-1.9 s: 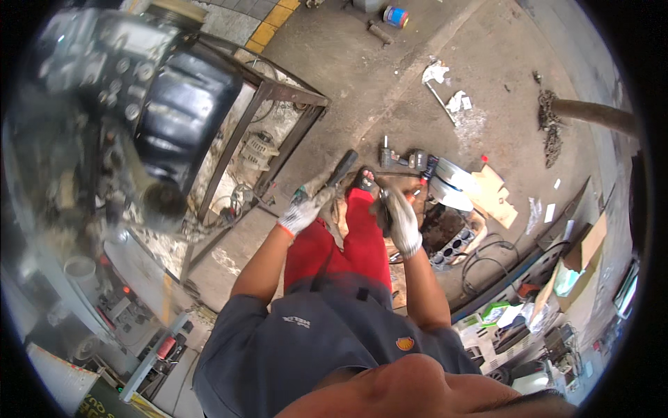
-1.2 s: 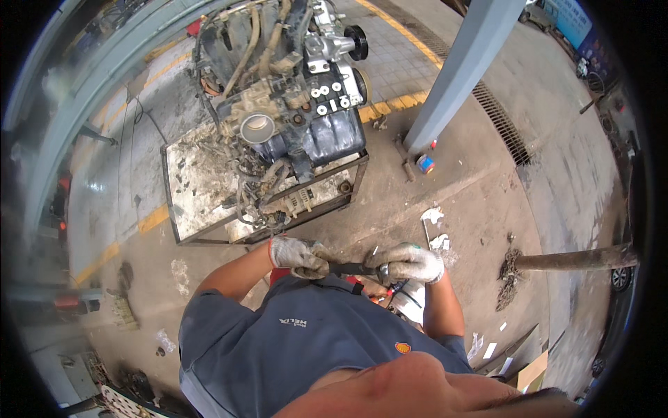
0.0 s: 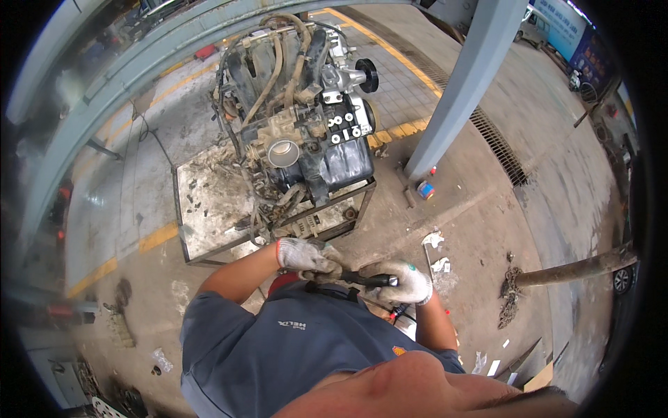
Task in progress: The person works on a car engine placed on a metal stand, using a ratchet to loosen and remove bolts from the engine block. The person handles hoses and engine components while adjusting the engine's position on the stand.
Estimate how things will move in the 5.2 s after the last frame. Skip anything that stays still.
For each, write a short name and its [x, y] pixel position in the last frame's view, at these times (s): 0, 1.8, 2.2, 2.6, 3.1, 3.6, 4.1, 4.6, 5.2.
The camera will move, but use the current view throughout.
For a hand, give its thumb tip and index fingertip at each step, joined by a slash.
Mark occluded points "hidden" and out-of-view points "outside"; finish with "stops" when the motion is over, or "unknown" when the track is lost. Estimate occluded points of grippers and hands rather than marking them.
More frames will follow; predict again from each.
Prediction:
ratchet with long black-grip socket extension: [355, 278] [381, 238] [385, 131] [306, 10] [315, 7] [359, 16] [392, 21] [382, 30] [302, 16]
dusty tan rubber hose: [273, 76] [273, 76] [273, 76] [273, 76] [273, 76] [273, 76] [280, 67] [250, 40] [246, 54]
left hand: [336, 270]/[340, 277] [285, 151]/[294, 147] [242, 143]/[248, 123] [206, 163]/[211, 154] [186, 117]/[188, 111] [229, 88]/[223, 71] [277, 108]/[280, 76] [238, 49]/[239, 39] [228, 60]/[230, 47]
right hand: [376, 294]/[366, 274] [405, 266]/[414, 256] [429, 150]/[442, 138] outside outside [389, 10]/outside [425, 9]/[432, 0] [418, 25]/[430, 11] [337, 22]/[330, 4]

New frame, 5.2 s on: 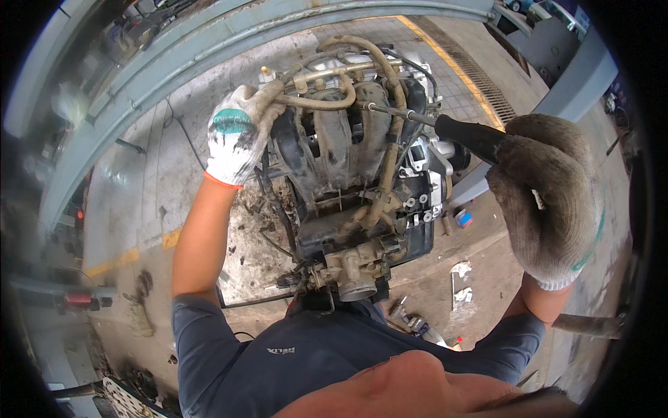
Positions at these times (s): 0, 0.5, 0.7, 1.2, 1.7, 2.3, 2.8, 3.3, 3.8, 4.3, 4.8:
ratchet with long black-grip socket extension: [443, 125] [389, 116] [390, 108] [383, 110] [385, 124] [438, 99] [395, 115] [421, 112] [431, 115] [422, 119] [384, 137]
dusty tan rubber hose: [303, 102] [307, 101] [306, 103] [312, 100] [323, 97] [327, 99] [332, 101] [335, 102] [336, 102] [328, 107] [324, 106]
left hand: [275, 109]/[277, 86] [275, 104]/[280, 80] [271, 104]/[277, 83] [278, 101]/[289, 81] [298, 107]/[298, 80] [300, 102]/[304, 80] [308, 107]/[313, 86] [309, 108]/[314, 92] [310, 107]/[314, 91] [302, 109]/[308, 95] [296, 108]/[303, 94]
right hand: [498, 174]/[512, 153] [423, 152]/[419, 128] [426, 135]/[420, 106] [435, 108]/[428, 73] [436, 148]/[423, 95] [463, 89]/[495, 100] [430, 123]/[446, 86] [454, 99]/[477, 106] [469, 87]/[488, 107] [454, 95]/[482, 108] [402, 158]/[429, 130]

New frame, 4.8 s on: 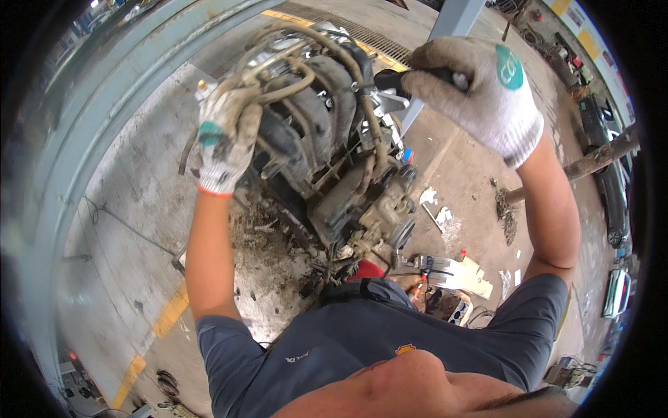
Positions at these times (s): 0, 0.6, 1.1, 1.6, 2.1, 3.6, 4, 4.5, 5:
ratchet with long black-grip socket extension: [384, 80] [379, 78] [380, 68] [365, 99] [387, 100] [436, 109] [430, 100] [441, 93] [451, 95]
dusty tan rubber hose: [277, 95] [252, 114] [260, 111] [288, 95] [298, 84] [330, 117] stops
left hand: [256, 105]/[253, 91] [239, 113]/[232, 106] [243, 113]/[239, 101] [265, 104]/[258, 92] [265, 105]/[262, 90] [409, 116]/[400, 54] [422, 117]/[422, 73] [424, 96]/[418, 67] [435, 91]/[428, 78]
right hand: [411, 88]/[416, 63] [391, 94]/[407, 85] [390, 77]/[405, 66] [405, 105]/[395, 71] [435, 98]/[427, 78] [412, 114]/[410, 79] [468, 78]/[461, 48] [453, 92]/[448, 71] [466, 106]/[460, 81]

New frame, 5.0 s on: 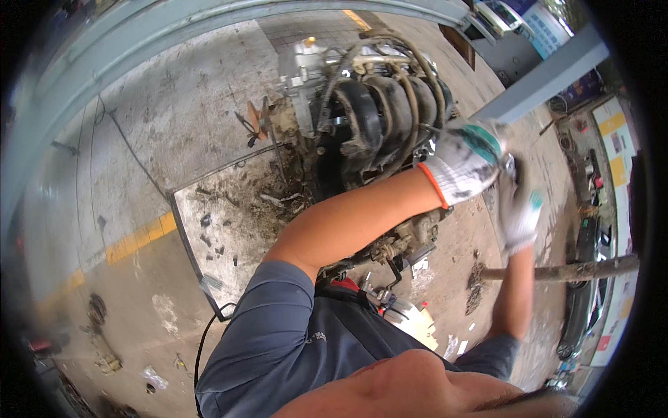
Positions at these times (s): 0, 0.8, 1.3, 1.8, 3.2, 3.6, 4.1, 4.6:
ratchet with long black-grip socket extension: [503, 160] [507, 150] [511, 165] [503, 160] [481, 128] [514, 136] [499, 116] [473, 107]
dusty tan rubber hose: [414, 131] [414, 131] [414, 131] [414, 131] [399, 84] [366, 66] [352, 74] [360, 76]
left hand: [495, 152]/[495, 140] [499, 146]/[496, 133] [496, 161]/[493, 147] [492, 161]/[487, 148] [380, 87]/[396, 69] [341, 58]/[358, 42] [319, 73]/[340, 55] [334, 76]/[347, 59]
right hand: [508, 173]/[512, 153] [516, 159]/[520, 137] [513, 170]/[514, 157] [512, 139]/[513, 125] [486, 147]/[497, 130] [510, 136]/[523, 132] [512, 117]/[518, 111] [486, 114]/[501, 107]

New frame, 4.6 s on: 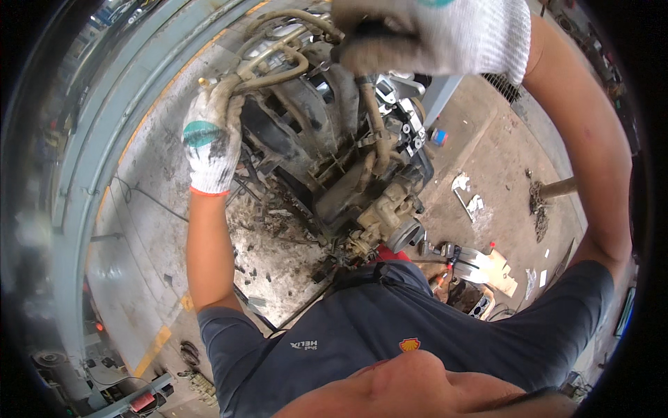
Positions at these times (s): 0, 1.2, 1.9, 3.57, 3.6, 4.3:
ratchet with long black-grip socket extension: [340, 53] [370, 49] [338, 57] [362, 52] [360, 57] [430, 79]
dusty tan rubber hose: [261, 82] [273, 76] [272, 74] hidden hidden [258, 88]
left hand: [237, 100]/[235, 78] [249, 91]/[246, 75] [252, 88]/[248, 73] [255, 87]/[250, 70] [256, 86]/[251, 69] [236, 103]/[232, 84]
right hand: [366, 47]/[386, 21] [394, 11]/[418, 14] [373, 34]/[377, 16] [385, 12]/[416, 23] [387, 11]/[419, 23] [524, 87]/[534, 59]

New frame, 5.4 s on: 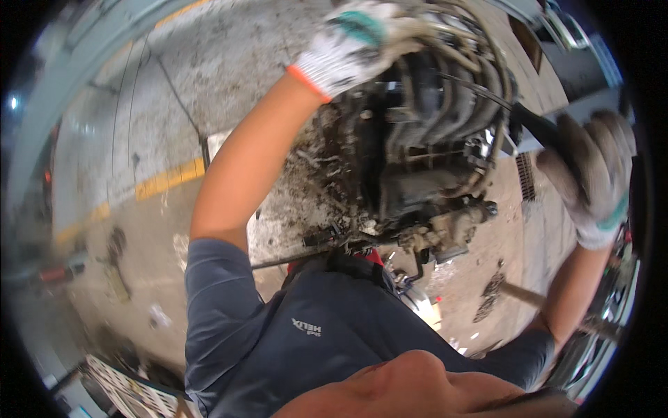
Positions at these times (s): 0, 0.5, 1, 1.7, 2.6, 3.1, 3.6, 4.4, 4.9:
ratchet with long black-grip socket extension: [518, 111] [533, 119] [543, 115] [503, 96] [529, 103] [497, 79] [512, 67] [607, 176] [513, 87]
dusty tan rubber hose: [444, 47] [393, 54] [383, 81] [335, 75] stops
left hand: [413, 47]/[427, 33] [400, 35]/[413, 27] [424, 66]/[426, 52] [568, 145]/[572, 126] [592, 163]/[583, 140] [585, 126]/[584, 104] [583, 100]/[570, 82] [588, 167]/[589, 158] [581, 132]/[579, 105]
right hand: [552, 147]/[568, 119] [575, 170]/[577, 139] [591, 150]/[594, 126] [537, 259]/[548, 227] unknown

